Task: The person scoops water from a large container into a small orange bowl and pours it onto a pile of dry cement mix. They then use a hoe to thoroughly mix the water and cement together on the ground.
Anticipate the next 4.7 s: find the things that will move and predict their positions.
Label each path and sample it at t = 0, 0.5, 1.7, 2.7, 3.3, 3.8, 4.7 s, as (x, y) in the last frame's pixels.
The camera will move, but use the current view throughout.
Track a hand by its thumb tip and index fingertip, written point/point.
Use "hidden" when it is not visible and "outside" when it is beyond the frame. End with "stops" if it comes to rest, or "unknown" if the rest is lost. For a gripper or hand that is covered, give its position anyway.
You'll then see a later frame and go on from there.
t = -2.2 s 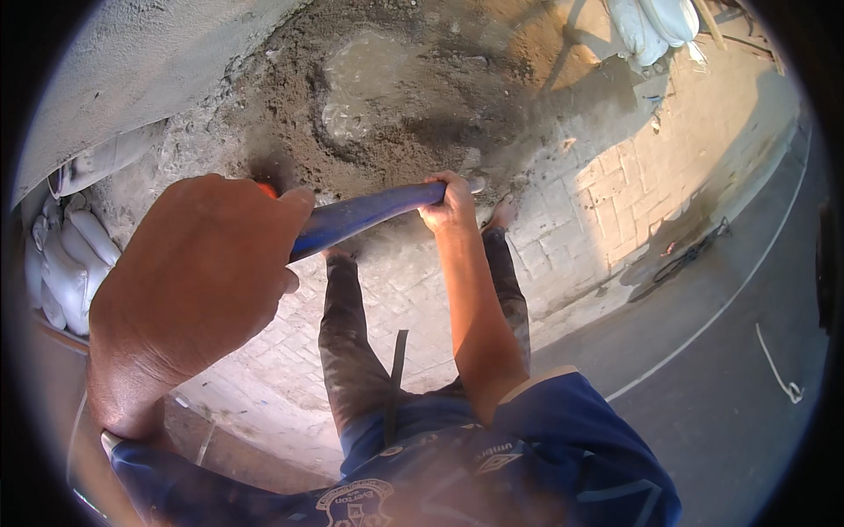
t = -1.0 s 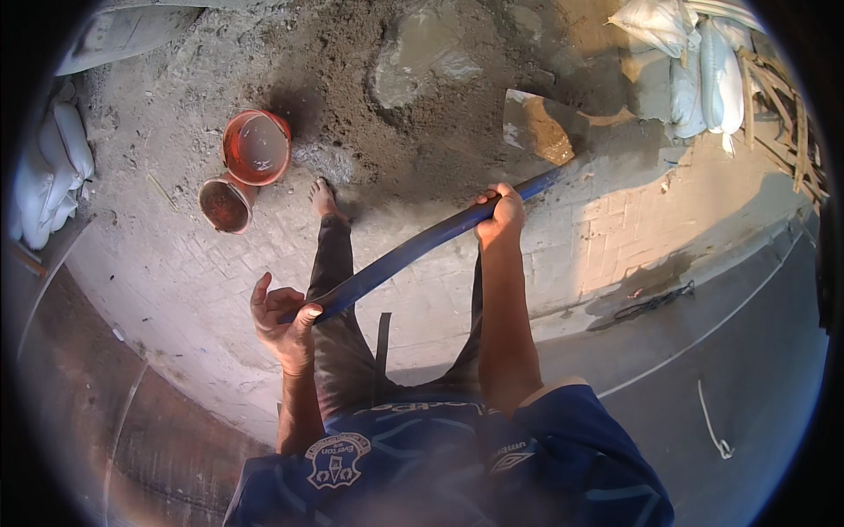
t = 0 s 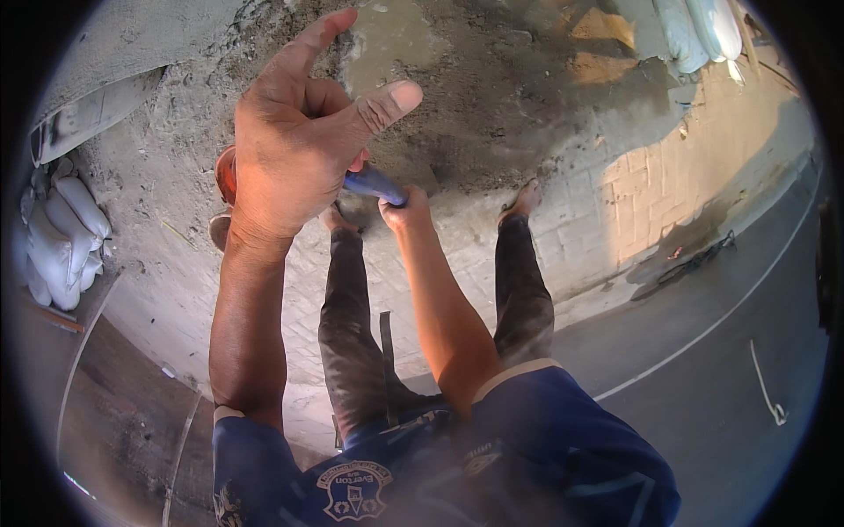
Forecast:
hoe with blue handle: (390, 194) (358, 170) (421, 92) (519, 217) (424, 181) (371, 163) (463, 102)
right hand: (399, 188)/(399, 188) (393, 143)/(394, 144) (369, 108)/(385, 103) (521, 200)/(523, 202) (423, 157)/(429, 163) (367, 145)/(377, 145) (438, 121)/(446, 113)

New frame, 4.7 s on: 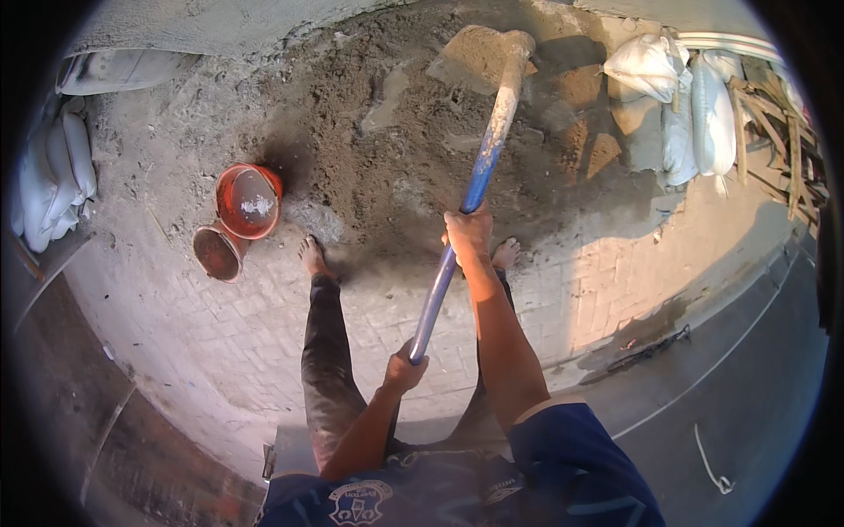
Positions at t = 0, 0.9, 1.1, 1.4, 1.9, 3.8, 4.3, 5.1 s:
hoe with blue handle: (476, 192) (479, 87) (465, 161) (495, 143) (480, 197) (479, 207) (454, 121) (479, 220)
left hand: (428, 355)/(418, 335) (457, 287)/(447, 271) (457, 339)/(447, 326) (446, 310)/(434, 284) (437, 354)/(429, 330) (401, 346)/(398, 335) (380, 259)/(377, 250) (436, 385)/(433, 378)
right hand: (452, 207)/(460, 201) (460, 119)/(469, 115) (453, 179)/(461, 173) (468, 160)/(478, 151) (457, 211)/(467, 207) (449, 223)/(463, 222) (440, 133)/(455, 133) (452, 250)/(465, 241)

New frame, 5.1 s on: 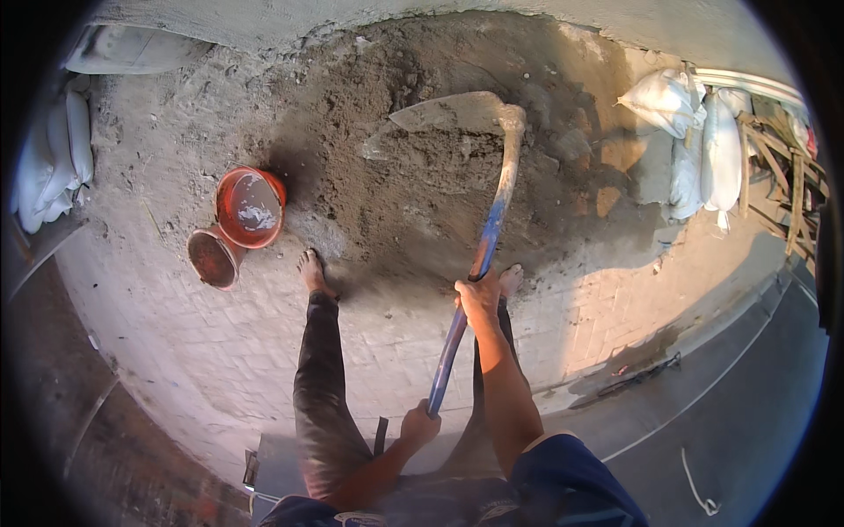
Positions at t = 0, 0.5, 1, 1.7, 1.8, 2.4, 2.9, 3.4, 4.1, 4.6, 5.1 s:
hoe with blue handle: (487, 248) (479, 111) (457, 226) (531, 135) (523, 150) (438, 272) (439, 204) (440, 202) (473, 121) (509, 242) (565, 152)
left hand: (435, 411)/(431, 403) (468, 315)/(468, 305) (433, 421)/(435, 412) (491, 284)/(483, 276) (476, 313)/(471, 302) (330, 431)/(325, 419) (360, 376)/(354, 369) (425, 391)/(419, 388) (406, 303)/(399, 292) (403, 394)/(401, 378) (489, 265)/(480, 253)
right hand: (459, 278)/(472, 269) (463, 131)/(479, 124) (435, 249)/(451, 241) (533, 113)/(537, 116) (523, 128)/(527, 132) (393, 292)/(418, 283) (417, 217)/(431, 213) (439, 229)/(454, 221) (455, 139)/(474, 135) (471, 270)/(488, 268) (566, 132)/(570, 136)

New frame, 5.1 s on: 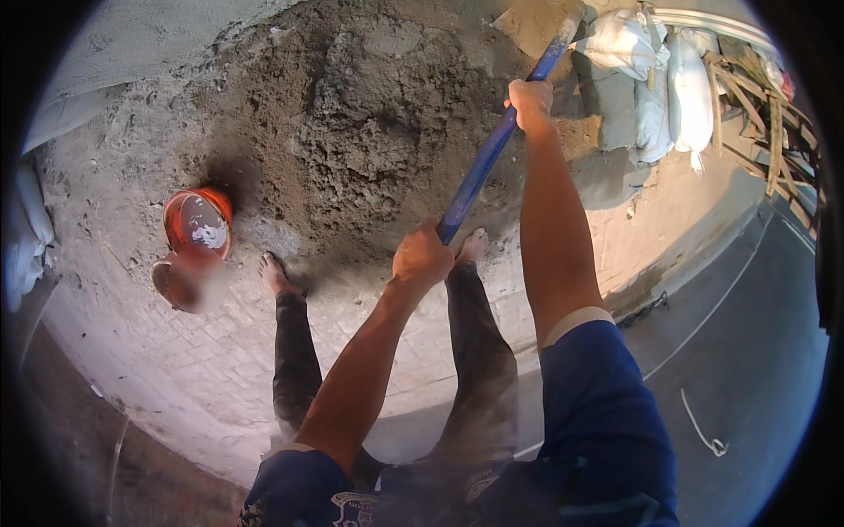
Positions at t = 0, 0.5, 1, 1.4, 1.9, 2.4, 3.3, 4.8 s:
hoe with blue handle: (514, 111) (449, 167) (479, 115) (452, 120) (353, 239) (559, 189) (471, 186) (415, 158)
left hand: (445, 246)/(435, 234) (376, 363)/(371, 348) (398, 305)/(394, 286) (391, 306)/(383, 293) (279, 403)/(273, 390) (425, 303)/(425, 287) (321, 303)/(323, 286) (297, 355)/(289, 338)
right hand: (515, 88)/(520, 91) (429, 187)/(443, 185) (456, 135)/(474, 132) (446, 112)/(458, 113) (309, 277)/(327, 272) (539, 184)/(540, 190) (470, 160)/(472, 161) (385, 166)/(396, 167)

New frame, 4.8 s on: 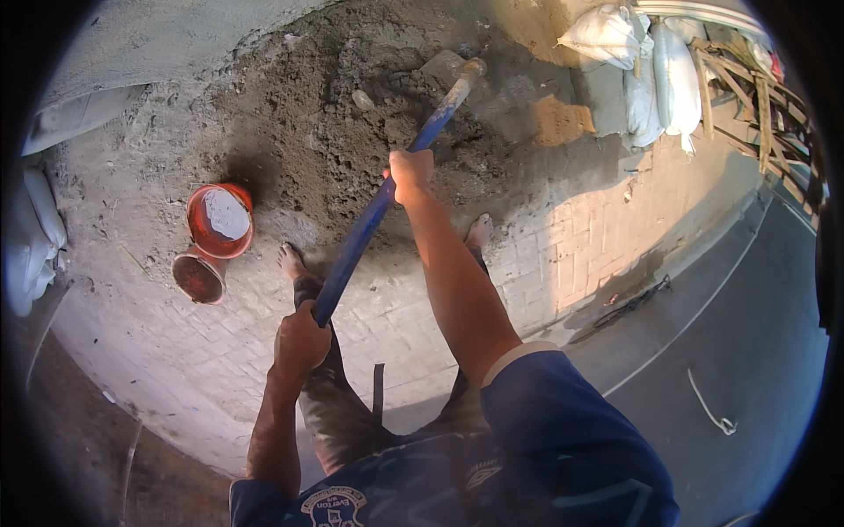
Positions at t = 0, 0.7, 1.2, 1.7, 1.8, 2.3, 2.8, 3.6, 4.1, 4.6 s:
hoe with blue handle: (418, 146) (383, 200) (417, 122) (476, 160) (474, 141) (478, 126) (474, 130) (476, 122) (477, 117) (485, 105)
small grey stone: (363, 100) (363, 100) (363, 100) (363, 100) (363, 100) hidden hidden (291, 84) (340, 54) (316, 139)
left hand: (319, 327)/(311, 312) (317, 365)/(313, 349) (401, 309)/(388, 289) (403, 320)/(398, 290) (382, 220)/(378, 199) (367, 80)/(356, 65) (352, 81)/(349, 67) (276, 111)/(267, 107) (330, 95)/(326, 89) (338, 153)/(335, 140)
right hand: (391, 156)/(401, 156) (357, 218)/(367, 215) (406, 142)/(419, 136) (451, 186)/(458, 179) (462, 158)/(467, 155) (464, 149)/(468, 149) (460, 153)/(466, 152) (464, 146)/(467, 149) (467, 140)/(467, 143) (474, 125)/(478, 127)

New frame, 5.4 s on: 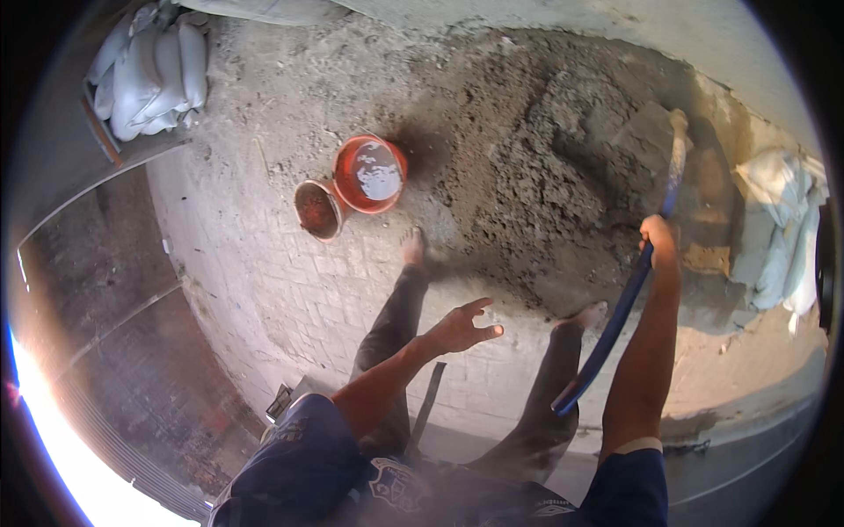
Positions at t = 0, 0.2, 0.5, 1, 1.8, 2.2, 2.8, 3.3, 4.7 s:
hoe with blue handle: (666, 211) (643, 220) (573, 282) (612, 161) (527, 288) (655, 332) (625, 290) (500, 247) (610, 241)
left hand: (494, 325)/(485, 292) (558, 386)/(545, 348) (481, 415)/(478, 401) (525, 303)/(518, 294) (373, 397)/(376, 377) (512, 373)/(523, 349) (522, 299)/(525, 286) (267, 296)/(275, 281) (479, 368)/(480, 346)
right hand: (645, 222)/(648, 227) (618, 230)/(622, 232) (550, 306)/(559, 302) (590, 170)/(599, 170) (499, 304)/(506, 306) (637, 319)/(637, 321) (630, 269)/(628, 267) (459, 234)/(463, 241) (577, 251)/(588, 246)

